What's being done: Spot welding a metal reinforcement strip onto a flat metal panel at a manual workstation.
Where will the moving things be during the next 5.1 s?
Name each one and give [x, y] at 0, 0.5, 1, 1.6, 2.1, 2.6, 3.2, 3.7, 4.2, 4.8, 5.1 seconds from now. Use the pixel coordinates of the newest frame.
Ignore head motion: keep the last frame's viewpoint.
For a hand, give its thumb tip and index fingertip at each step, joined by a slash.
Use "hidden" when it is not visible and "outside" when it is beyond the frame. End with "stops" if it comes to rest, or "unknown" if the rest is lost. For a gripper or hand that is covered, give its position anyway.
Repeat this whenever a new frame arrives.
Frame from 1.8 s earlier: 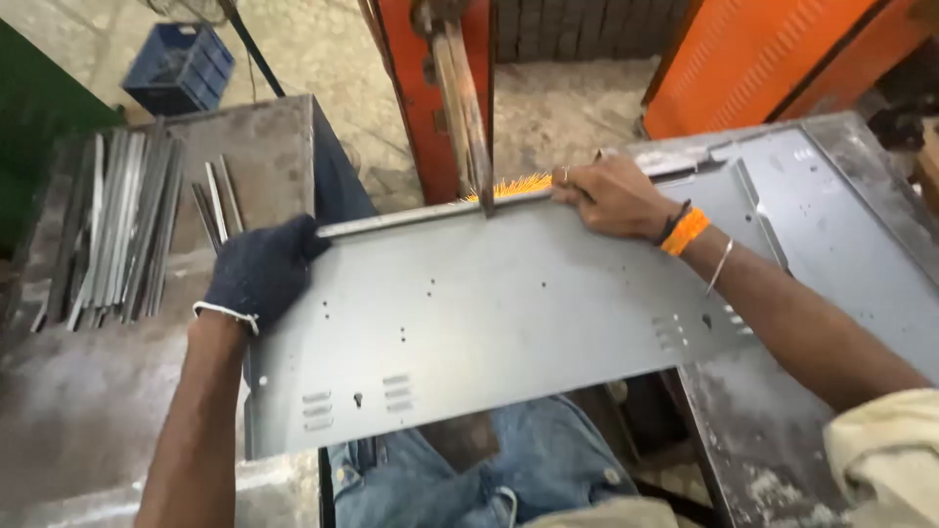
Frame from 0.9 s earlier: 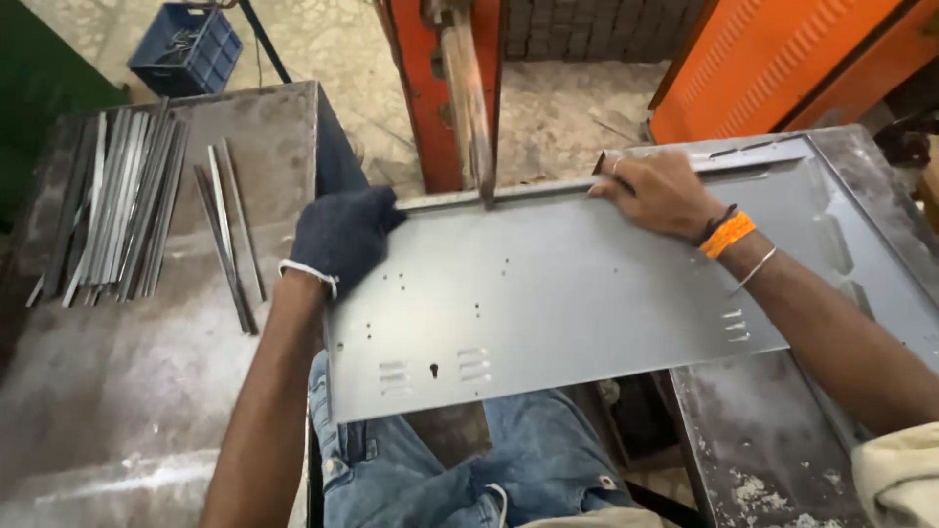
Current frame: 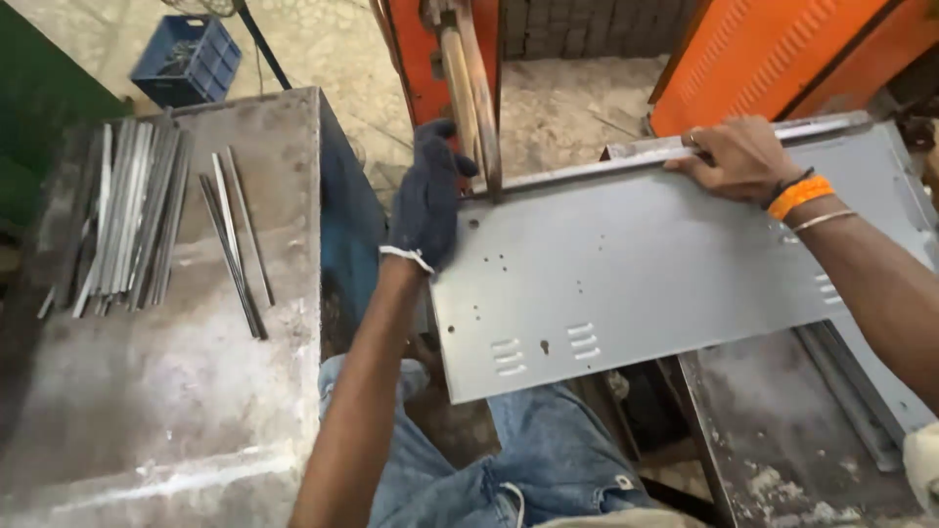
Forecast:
grey louvered metal panel: [675, 264] [488, 298] [425, 314] [402, 322] [329, 362] [386, 401] [442, 417] [404, 454] [226, 525] [247, 449] [247, 449]
long metal guide bar: [660, 155] [489, 181] [437, 199] [430, 198] [330, 232] [364, 262] [449, 318] [512, 304] [557, 321] [466, 363] [629, 325]
left hand: [439, 141]/[450, 126] [299, 231]/[281, 221] [444, 208]/[430, 201] [454, 206]/[416, 214] [369, 240]/[340, 238] [397, 273]/[362, 276] [459, 346]/[435, 322] [429, 353]/[411, 329] [165, 465]/[172, 450] [403, 357]/[419, 359] [609, 353]/[616, 351]
right hand: [669, 164]/[703, 160] [578, 173]/[592, 163] [507, 195]/[527, 197] [524, 190]/[525, 175] [556, 194]/[540, 191] [565, 202]/[547, 181] [552, 287]/[545, 265] [543, 307]/[541, 303] [574, 327]/[578, 320] [503, 373]/[515, 365] [639, 353]/[639, 340]

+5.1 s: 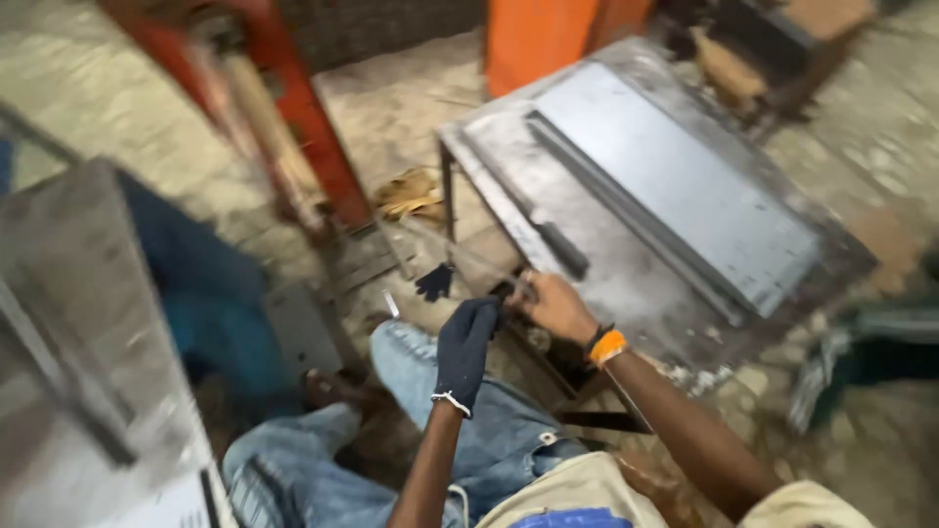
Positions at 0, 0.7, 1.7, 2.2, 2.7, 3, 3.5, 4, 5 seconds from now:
grey louvered metal panel: [675, 183] [675, 183] [531, 217] [408, 224] [324, 241] [307, 244] [335, 240] [350, 243] [371, 230]
long metal guide bar: [506, 279] [654, 248] [628, 161] [523, 100] [450, 114] [490, 94] [275, 169] [297, 151] [349, 127]
left hand: [490, 311]/[498, 307] [565, 295]/[572, 297] [526, 273]/[521, 244] [415, 329]/[390, 288] [265, 342]/[249, 318] [153, 314]/[72, 256] [139, 299]/[75, 225] [102, 246]/[101, 245] [163, 394]/[155, 401]
right hand: [523, 300]/[520, 288] [629, 230]/[640, 223] [633, 180]/[620, 180] [503, 198]/[493, 178] [488, 148]/[477, 158] [414, 118]/[420, 116] [277, 174]/[273, 132] [318, 143]/[323, 135] [335, 136]/[345, 125]

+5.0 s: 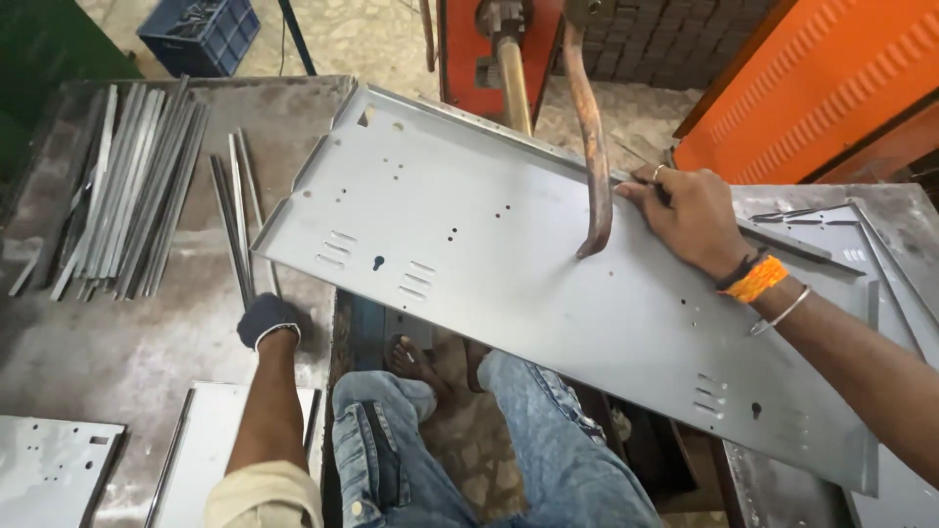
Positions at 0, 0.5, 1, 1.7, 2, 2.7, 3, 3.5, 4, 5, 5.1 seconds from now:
grey louvered metal panel: [565, 271] [565, 269] [573, 285] [599, 296] [584, 285] [583, 279] [586, 282] [578, 288] [593, 370] [710, 372] [716, 388]
long metal guide bar: [646, 183] [596, 171] [580, 173] [611, 186] [586, 176] [579, 177] [584, 179] [590, 182] [605, 246] [717, 251] [722, 267]
thin metal reinforcement strip: [260, 213] [280, 256] [325, 288] [614, 208] [584, 199] [564, 202] [579, 203] [586, 198] [611, 267] [727, 269] [725, 287]
left hand: [286, 308]/[276, 310] [298, 350]/[312, 347] [67, 426]/[94, 405] [458, 210]/[431, 201] [364, 195]/[360, 190] [354, 212]/[357, 198] [364, 208]/[360, 161] [380, 210]/[378, 199] [393, 274]/[392, 258] [494, 286]/[499, 272] [499, 282]/[484, 275]
right hand: [628, 187]/[638, 177] [615, 178]/[620, 167] [597, 173]/[595, 161] [607, 191]/[598, 173] [610, 184]/[604, 171] [597, 178]/[611, 169] [599, 175]/[612, 168] [608, 181]/[624, 183] [609, 252]/[626, 246] [699, 258]/[715, 246] [700, 265]/[717, 251]

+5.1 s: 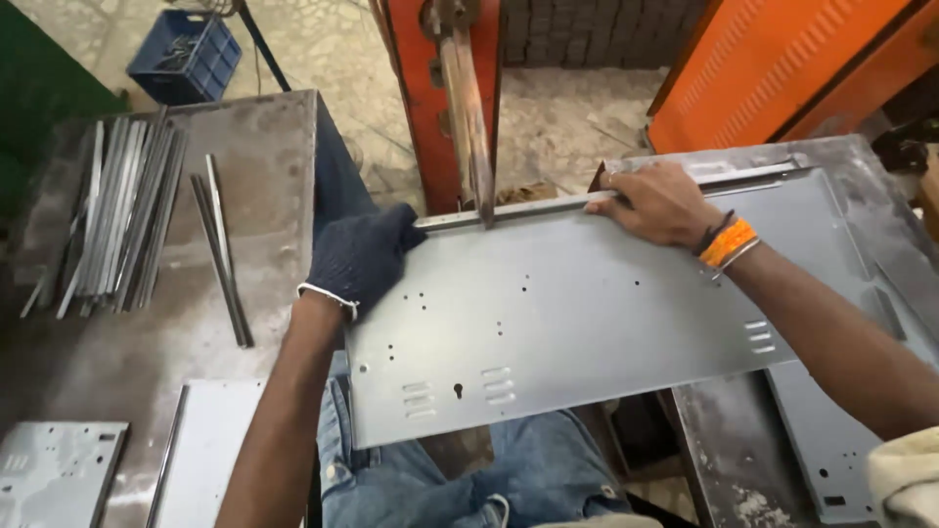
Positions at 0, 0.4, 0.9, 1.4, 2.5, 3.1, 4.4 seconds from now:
grey louvered metal panel: [609, 301] [655, 289] [690, 284] [573, 311] [423, 349] [312, 358] [454, 504]
long metal guide bar: [602, 195] [625, 184] [659, 181] [562, 187] [422, 218] [318, 222] [437, 339]
thin metal reinforcement strip: [590, 205] [617, 192] [652, 190] [554, 195] [422, 227] [317, 231] [437, 345]
left hand: [411, 227]/[400, 223] [438, 177]/[435, 158] [437, 168]/[454, 147] [372, 223]/[360, 207] [456, 224]/[431, 222] [369, 229]/[331, 235] [443, 374]/[429, 335]
right hand: [590, 198]/[612, 187] [617, 187]/[655, 188] [654, 181]/[684, 176] [574, 197]/[588, 173] [515, 212]/[528, 209] [539, 202]/[524, 193] [548, 337]/[570, 293]

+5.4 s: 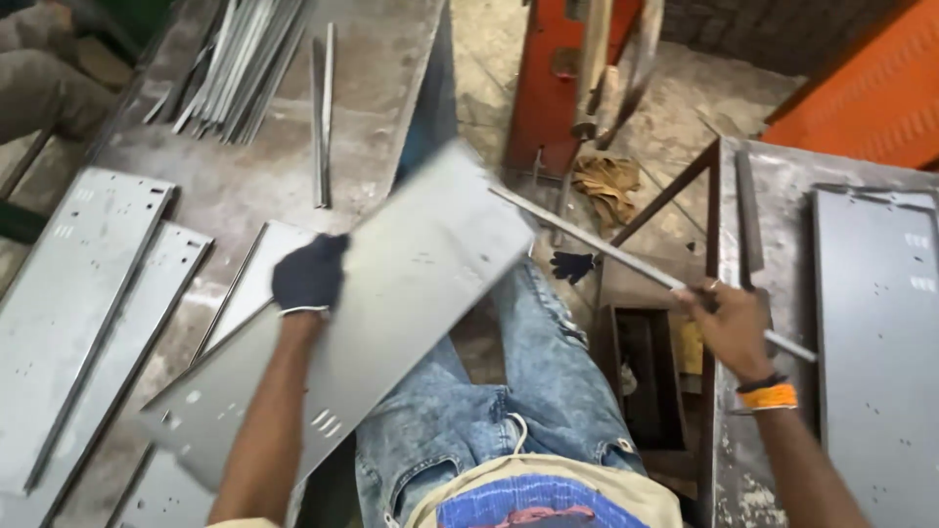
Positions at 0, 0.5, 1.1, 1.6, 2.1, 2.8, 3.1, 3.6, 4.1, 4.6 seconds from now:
grey louvered metal panel: [359, 330] [226, 380] [331, 279] stops
grey louvered metal panel: [880, 352] [880, 352] [880, 352] [880, 352] [824, 341] [686, 209] [626, 204] [585, 147] [603, 160] [601, 167]
long metal guide bar: [653, 274] [570, 288] [683, 305] [835, 409] [820, 306] [858, 185] [757, 158] [929, 131] [634, 84] [644, 62]
left hand: [343, 240]/[335, 247] [245, 277]/[240, 269] [673, 308]/[674, 316] [716, 333]/[712, 346] [852, 434]/[824, 391] [660, 282]/[648, 237] [576, 267]/[562, 235] [461, 103]/[444, 58] [465, 107]/[459, 20] [451, 55]/[448, 55]
right hand: [678, 295]/[684, 291] [603, 307]/[610, 302] [674, 330]/[676, 325] [804, 362]/[832, 372] [807, 333]/[826, 343] [795, 252]/[806, 227] [729, 216]/[731, 208] [838, 80]/[851, 92] [624, 86]/[627, 84] [674, 69]/[680, 69]

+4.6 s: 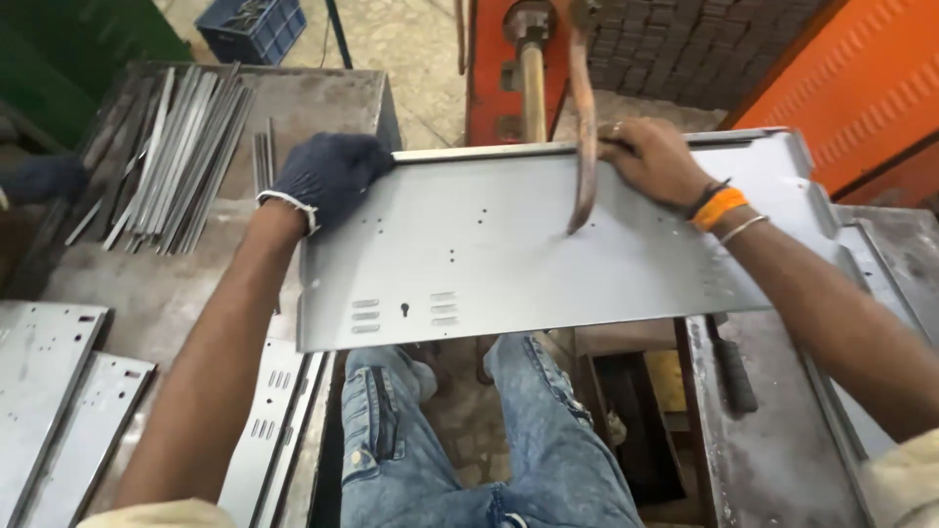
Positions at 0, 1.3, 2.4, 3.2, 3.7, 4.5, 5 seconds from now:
grey louvered metal panel: [550, 242] [579, 247] [548, 245] [547, 251] [552, 252] [548, 259] [538, 276]
long metal guide bar: [572, 148] [619, 151] [555, 148] [561, 153] [563, 155] [570, 154] [565, 173]
thin metal reinforcement strip: [260, 169] [273, 202] [377, 222] [555, 164] [556, 167] [565, 161] [564, 180]
left hand: [383, 161]/[382, 159] [315, 274]/[310, 273] [179, 265]/[185, 255] [372, 144]/[380, 147] [374, 157]/[378, 140] [366, 170]/[378, 155] [374, 176]/[375, 167]
right hand: [602, 149]/[608, 147] [628, 168]/[637, 162] [581, 150]/[582, 150] [593, 160]/[584, 152] [595, 162]/[591, 151] [678, 160]/[680, 146] [706, 176]/[720, 195]

